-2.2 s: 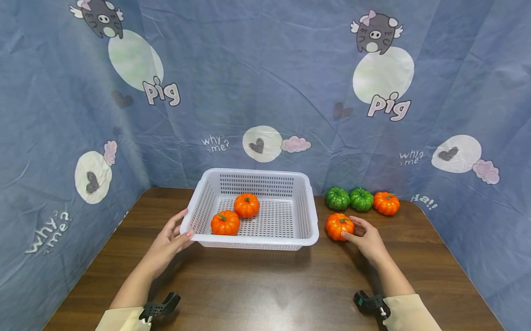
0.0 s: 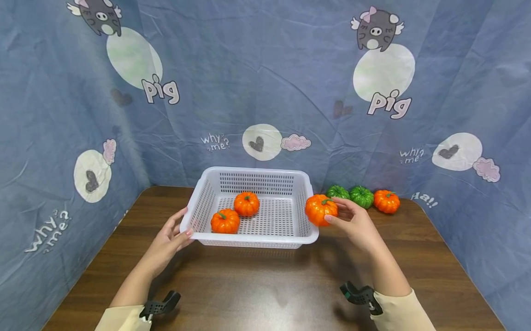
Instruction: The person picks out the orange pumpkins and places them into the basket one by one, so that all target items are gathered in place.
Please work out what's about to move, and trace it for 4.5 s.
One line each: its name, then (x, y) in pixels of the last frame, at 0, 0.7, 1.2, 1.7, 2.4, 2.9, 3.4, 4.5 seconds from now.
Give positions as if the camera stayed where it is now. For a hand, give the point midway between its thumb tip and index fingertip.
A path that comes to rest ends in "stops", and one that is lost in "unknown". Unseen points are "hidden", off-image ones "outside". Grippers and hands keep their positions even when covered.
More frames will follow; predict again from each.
orange pumpkin: (320, 211) (299, 207) (284, 205) (272, 211) (269, 219) stops
right hand: (321, 207) (297, 203) (281, 200) (267, 206) (264, 213) (264, 216) (266, 218) (267, 214)

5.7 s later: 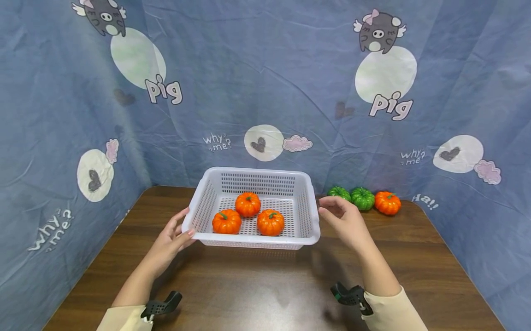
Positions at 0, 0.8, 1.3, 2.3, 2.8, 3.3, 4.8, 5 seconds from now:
right hand: (311, 205) (366, 207) (385, 205) (391, 201) (388, 203) (384, 201) (390, 207) (391, 208)

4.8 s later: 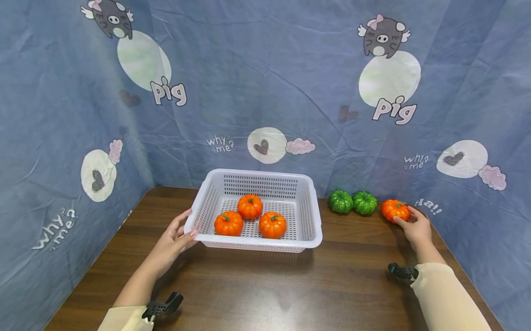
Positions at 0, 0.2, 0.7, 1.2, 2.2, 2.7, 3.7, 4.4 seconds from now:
orange pumpkin: (395, 211) (396, 213) (394, 215) (392, 221) (382, 219) (370, 209) (337, 191) (314, 186)
right hand: (393, 211) (394, 212) (391, 215) (387, 221) (379, 218) (369, 208) (336, 189) (312, 184)

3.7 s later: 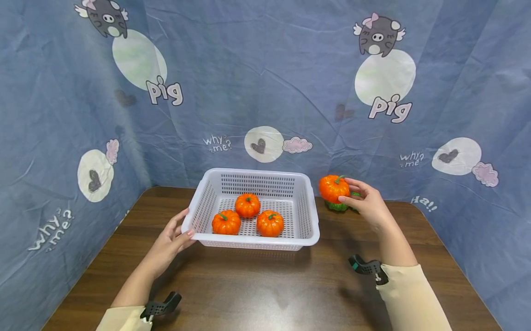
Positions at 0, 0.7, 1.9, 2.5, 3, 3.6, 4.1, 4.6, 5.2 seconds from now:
orange pumpkin: (334, 188) (311, 184) (284, 192) (279, 197) (276, 200) stops
right hand: (333, 187) (310, 182) (280, 188) (273, 193) (270, 195) stops

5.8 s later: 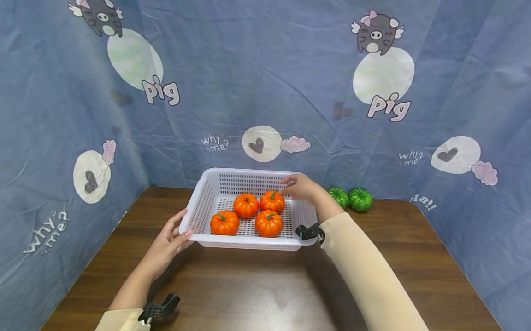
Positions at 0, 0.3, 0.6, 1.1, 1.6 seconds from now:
right hand: (272, 188) (277, 188) (283, 189) (300, 194) (321, 197)

